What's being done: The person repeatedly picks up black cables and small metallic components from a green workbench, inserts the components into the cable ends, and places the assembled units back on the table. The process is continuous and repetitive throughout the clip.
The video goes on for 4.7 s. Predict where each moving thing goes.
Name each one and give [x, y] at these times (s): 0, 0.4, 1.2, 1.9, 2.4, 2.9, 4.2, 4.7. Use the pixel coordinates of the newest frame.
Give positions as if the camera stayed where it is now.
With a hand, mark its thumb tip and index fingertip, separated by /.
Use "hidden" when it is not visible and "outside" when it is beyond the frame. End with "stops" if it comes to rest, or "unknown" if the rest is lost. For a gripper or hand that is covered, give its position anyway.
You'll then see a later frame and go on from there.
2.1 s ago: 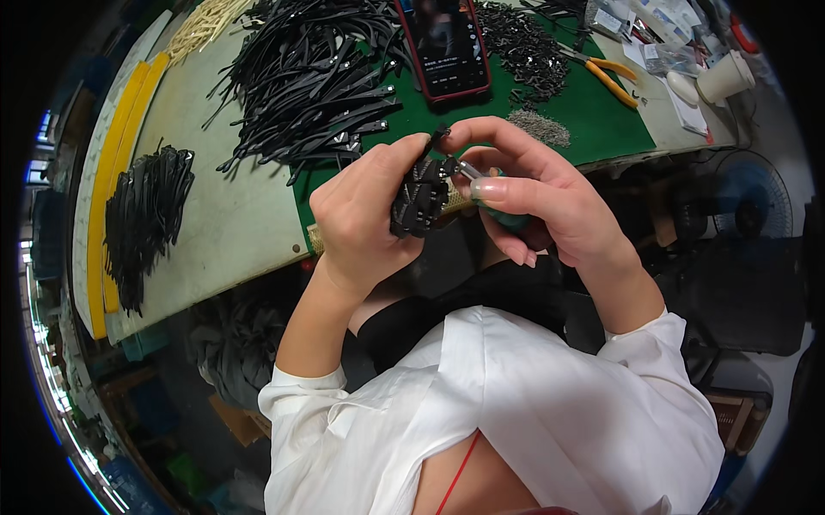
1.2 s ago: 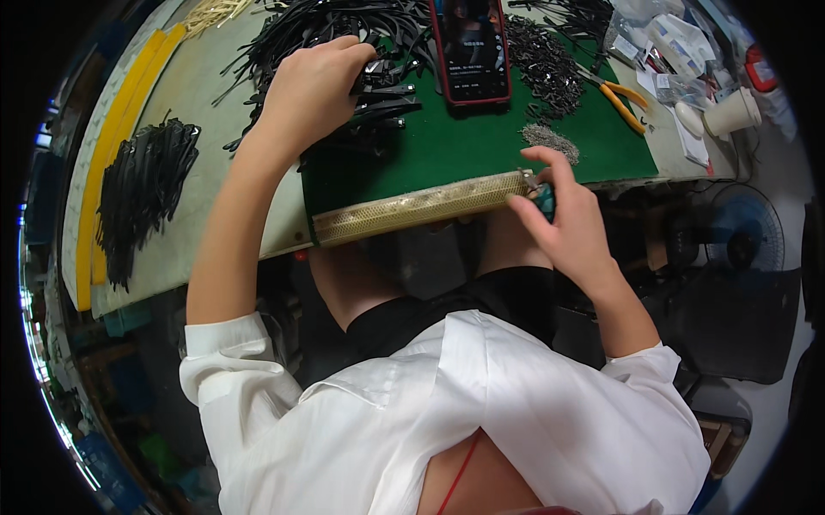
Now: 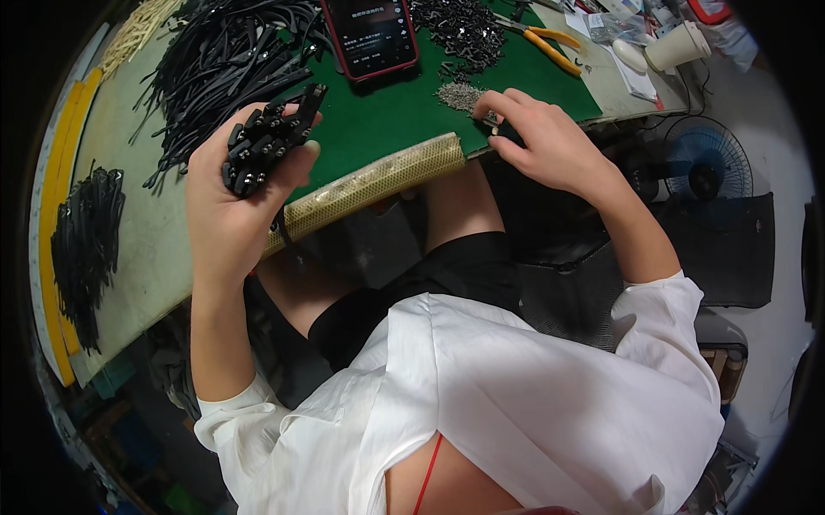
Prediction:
teal-handled screwdriver: [503, 129] [498, 129] [421, 173] [421, 156] [514, 124] [505, 132] [482, 129] [478, 128]
bunch of black eyeglass temple arms: [263, 145] [272, 141] [330, 185] [247, 69] [275, 66] [252, 100] [277, 147] [280, 151]
left hand: [314, 150]/[303, 115] [320, 147]/[304, 107] [337, 170]/[337, 116] [249, 76]/[240, 47] [266, 84]/[265, 64] [304, 115]/[283, 68] [314, 150]/[299, 115] [316, 157]/[300, 121]
right hand: [496, 138]/[483, 114] [494, 137]/[478, 114] [398, 162]/[366, 130] [398, 171]/[405, 105] [503, 130]/[498, 98] [502, 142]/[493, 121] [476, 137]/[463, 115] [474, 138]/[456, 116]

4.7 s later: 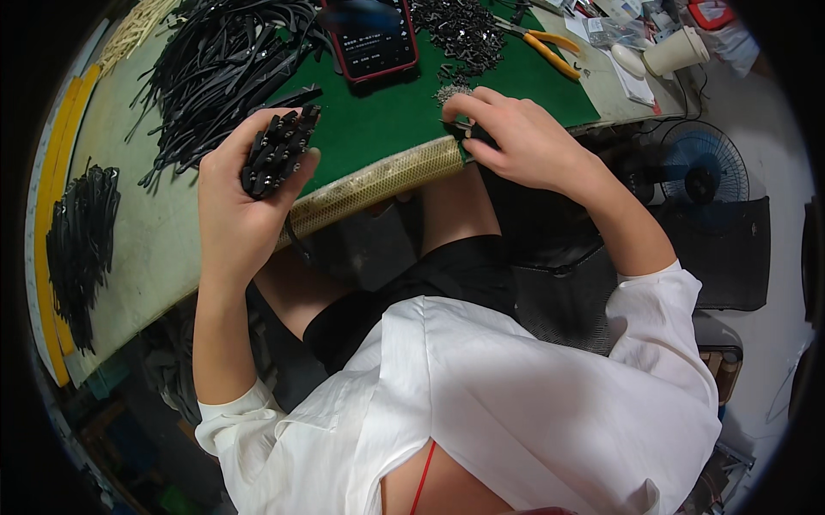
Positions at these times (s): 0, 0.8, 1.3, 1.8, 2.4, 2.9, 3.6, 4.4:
teal-handled screwdriver: [476, 131] [407, 168] [390, 192] [410, 175] [511, 134] [509, 134] [482, 133] [419, 170]
bunch of black eyeglass temple arms: [277, 152] [315, 195] [327, 204] [252, 99] [264, 67] [246, 118] [252, 134] [323, 191]
left hand: [313, 158]/[298, 121] [331, 164]/[314, 131] [337, 183]/[323, 135] [238, 113]/[243, 77] [248, 85]/[253, 53] [305, 123]/[291, 88] [309, 140]/[299, 110] [329, 160]/[328, 114]
right hand: [472, 141]/[455, 118] [388, 186]/[355, 135] [379, 167]/[369, 135] [389, 196]/[391, 125] [505, 141]/[496, 115] [505, 145]/[494, 122] [484, 142]/[467, 119] [397, 163]/[363, 126]

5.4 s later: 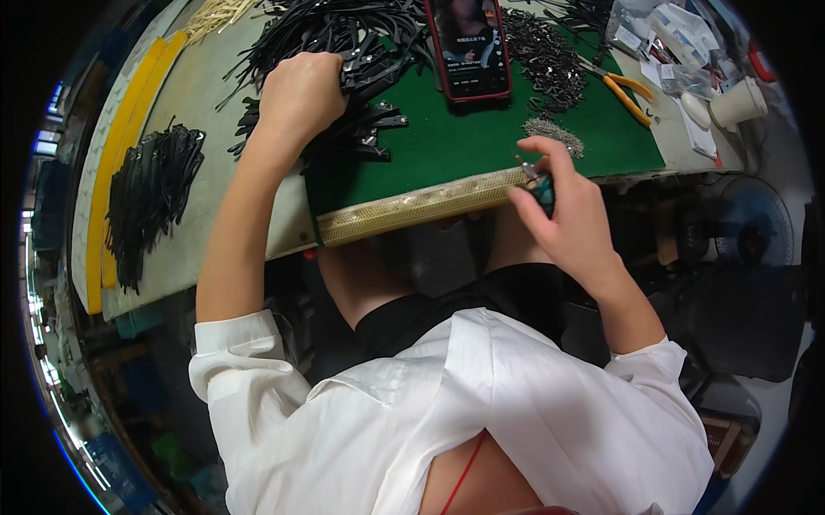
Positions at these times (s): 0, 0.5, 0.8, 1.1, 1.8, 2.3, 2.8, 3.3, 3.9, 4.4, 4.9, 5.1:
teal-handled screwdriver: [541, 188] [591, 166] [580, 172] [569, 163] [556, 168] [556, 167] [549, 163] [516, 182] [476, 197] [491, 205] [509, 209] [520, 205]
bunch of black eyeglass temple arms: [353, 77] [353, 72] [312, 35] [368, 71] [390, 133] [394, 137] [385, 146] [390, 164] [420, 198] [203, 158] [177, 150] [163, 166]
left hand: [341, 90]/[336, 70] [336, 85]/[337, 64] [328, 44]/[322, 23] [391, 91]/[387, 56] [409, 151]/[411, 115] [413, 153]/[415, 119] [411, 159]/[407, 129] [425, 166]/[408, 136] [418, 173]/[420, 141] [224, 155]/[203, 148] [218, 133]/[179, 120] [252, 121]/[227, 96]
right hand: [515, 193]/[528, 146] [572, 166]/[580, 135] [576, 181]/[568, 157] [566, 170]/[562, 148] [553, 175]/[547, 151] [553, 174]/[546, 151] [549, 167]/[539, 145] [500, 198]/[474, 157] [466, 179]/[468, 147] [466, 215]/[470, 159] [487, 221]/[488, 178] [497, 214]/[498, 176]

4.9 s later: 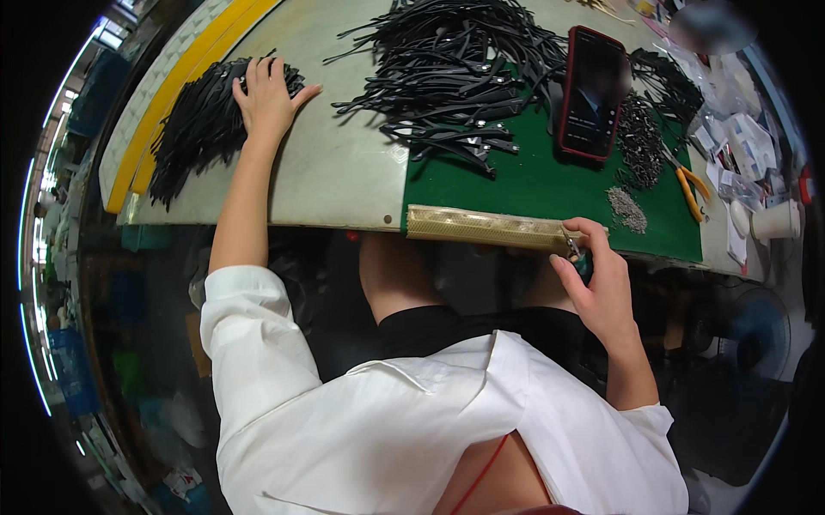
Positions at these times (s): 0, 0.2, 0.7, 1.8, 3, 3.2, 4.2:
teal-handled screwdriver: [579, 257] [588, 257] [591, 266] [622, 247] [599, 244] [591, 242] [623, 243]
bunch of black eyeglass temple arms: hidden hidden hidden [536, 178] [551, 197] [551, 198] [507, 81]
left hand: [313, 86]/[278, 58] [366, 88]/[351, 54] [478, 120]/[484, 91] [540, 194]/[544, 174] [549, 205]/[558, 191] [548, 202]/[558, 188] [513, 116]/[499, 105]
right hand: [556, 262]/[569, 225] [567, 259]/[578, 226] [569, 267]/[581, 237] [619, 254]/[616, 232] [590, 239]/[580, 205] [587, 229]/[572, 202] [608, 242]/[630, 205]

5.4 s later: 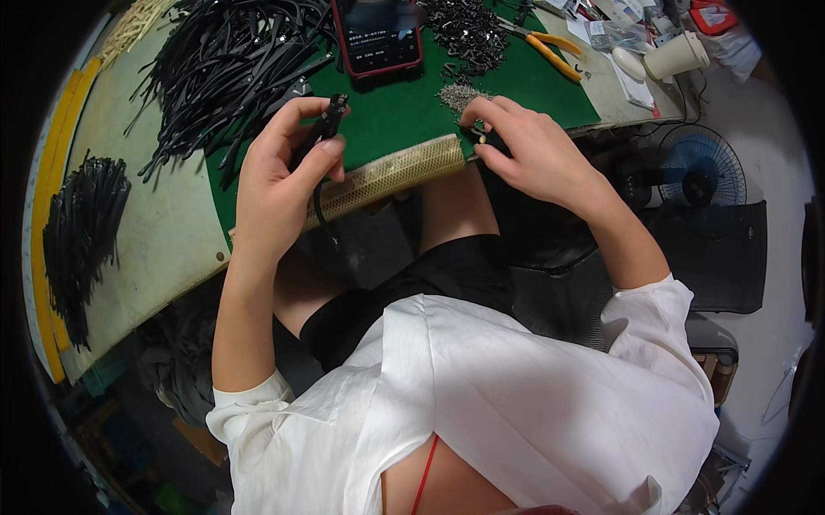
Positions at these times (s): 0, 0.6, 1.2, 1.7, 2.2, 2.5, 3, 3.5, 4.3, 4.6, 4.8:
teal-handled screwdriver: [487, 135] [471, 132] [434, 166] [419, 161] [467, 148] [497, 138] [493, 135] [487, 130] [429, 160] [411, 151] [407, 152]
bunch of black eyeglass temple arms: [324, 129] [327, 137] [372, 138] [367, 146] [305, 60] [290, 50] [306, 81] [305, 104] [366, 177] [369, 178] [376, 159]
left hand: [338, 138]/[340, 112] [344, 152]/[344, 132] [352, 154]/[357, 122] [338, 163]/[352, 134] [298, 66]/[285, 55] [294, 50]/[275, 41] [317, 86]/[316, 62] [324, 103]/[322, 81] [355, 151]/[363, 108] [347, 165]/[356, 126] [339, 150]/[346, 113]
right hand: [482, 145]/[473, 124] [476, 140]/[462, 118] [413, 165]/[389, 125] [387, 165]/[398, 112] [441, 158]/[454, 95] [495, 145]/[486, 117] [490, 142]/[479, 121] [486, 137]/[473, 114] [414, 142]/[386, 114] [402, 145]/[402, 107] [388, 168]/[400, 104]

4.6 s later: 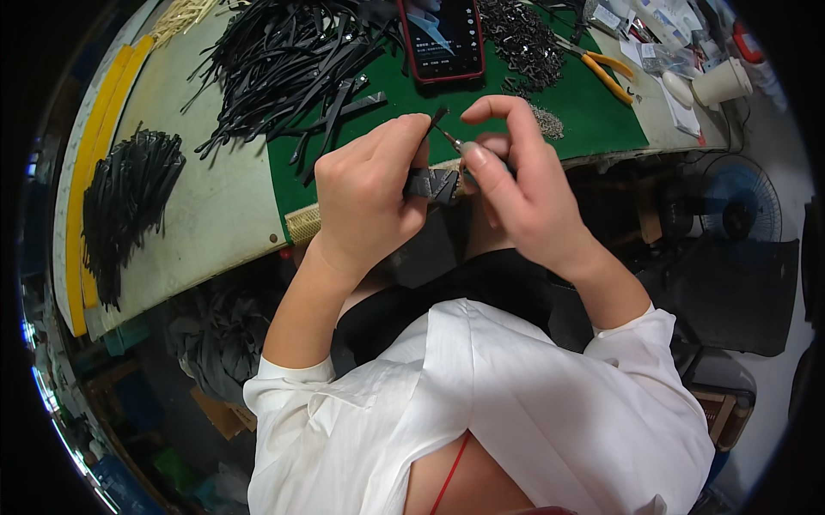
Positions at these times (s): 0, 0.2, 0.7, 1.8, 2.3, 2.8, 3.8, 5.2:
teal-handled screwdriver: [474, 160] [469, 160] [560, 149] [529, 141] [482, 169] [469, 157] [524, 149] [528, 141]
bunch of black eyeglass temple arms: [432, 180] [439, 163] [342, 111] [358, 129] [411, 169] [412, 172] [366, 101] [407, 175]
left hand: [412, 166]/[425, 130] [403, 150]/[413, 116] [331, 113]/[319, 107] [374, 134]/[380, 104] [400, 156]/[413, 113] [391, 162]/[409, 121] [354, 112]/[377, 75] [389, 179]/[404, 128]
right hand: [466, 153]/[469, 117] [449, 173]/[466, 114] [551, 157]/[553, 121] [527, 147]/[515, 121] [463, 158]/[438, 123] [441, 155]/[451, 117] [524, 157]/[503, 119] [511, 150]/[495, 122]

